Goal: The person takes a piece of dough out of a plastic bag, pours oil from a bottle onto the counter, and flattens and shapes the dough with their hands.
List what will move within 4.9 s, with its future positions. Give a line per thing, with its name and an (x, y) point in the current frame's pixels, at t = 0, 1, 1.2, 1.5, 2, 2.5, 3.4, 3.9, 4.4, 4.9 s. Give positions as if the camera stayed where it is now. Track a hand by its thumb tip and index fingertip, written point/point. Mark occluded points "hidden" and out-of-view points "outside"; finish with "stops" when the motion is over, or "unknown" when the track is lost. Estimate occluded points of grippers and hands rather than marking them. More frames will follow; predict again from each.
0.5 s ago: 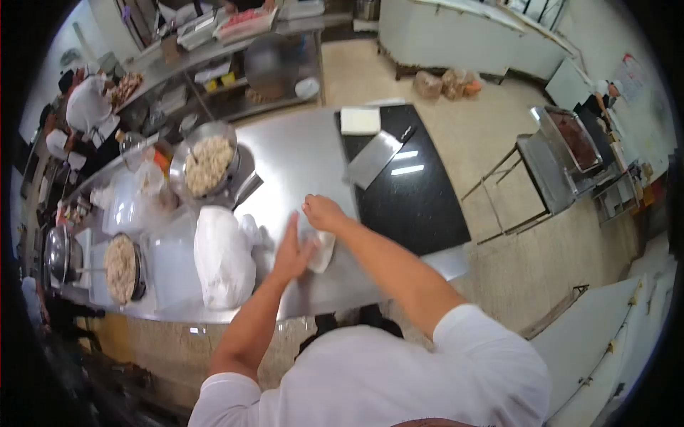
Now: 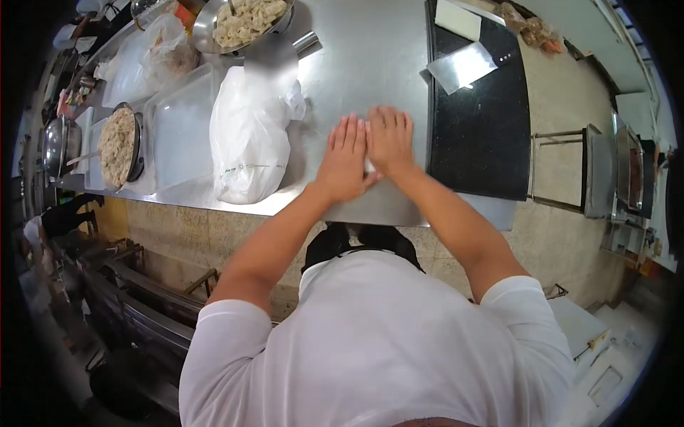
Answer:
small piece of white dough: (370, 160) (365, 155) (374, 144) (369, 145) (368, 137) (371, 142) (374, 140) (372, 140) (371, 138) (375, 145)
left hand: (374, 171)/(361, 123) (373, 177)/(358, 124) (373, 148)/(359, 107) (363, 167)/(362, 129) (361, 153)/(367, 127) (367, 111)/(358, 88) (363, 128)/(350, 113) (408, 98)/(389, 75) (401, 126)/(375, 111) (409, 118)/(399, 88)
right hand: (366, 127)/(367, 113) (368, 161)/(373, 123) (374, 143)/(369, 120) (375, 165)/(375, 131) (385, 145)/(385, 127) (368, 104)/(372, 92) (371, 133)/(382, 127) (370, 151)/(387, 142) (372, 149)/(386, 134) (380, 160)/(388, 146)

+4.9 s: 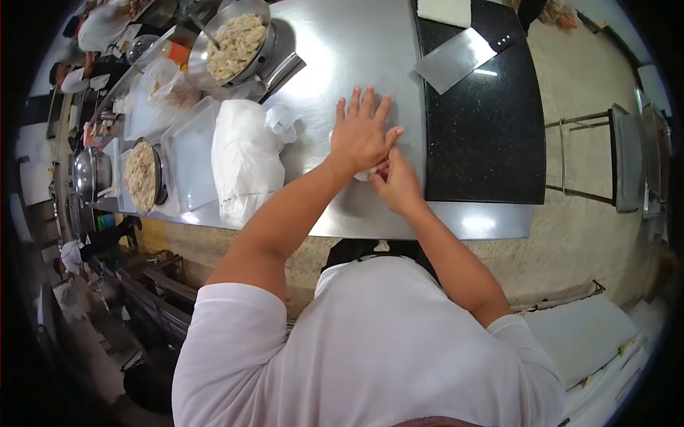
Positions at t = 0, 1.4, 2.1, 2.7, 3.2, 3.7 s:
small piece of white dough: (359, 162) (348, 151) (317, 170) stops
large white plastic bag of dough: (248, 162) (248, 162) (250, 155) (263, 125) (255, 128) (256, 125)
left hand: (396, 127)/(383, 96) (404, 139)/(378, 94) (269, 197)/(222, 184) (275, 171)/(224, 144) (267, 166)/(220, 141) (264, 166)/(215, 133)
right hand: (371, 175)/(379, 159) (396, 174)/(402, 170) (234, 139)/(276, 123) (266, 98)/(305, 100) (328, 111)/(345, 112) (263, 116)/(280, 117)

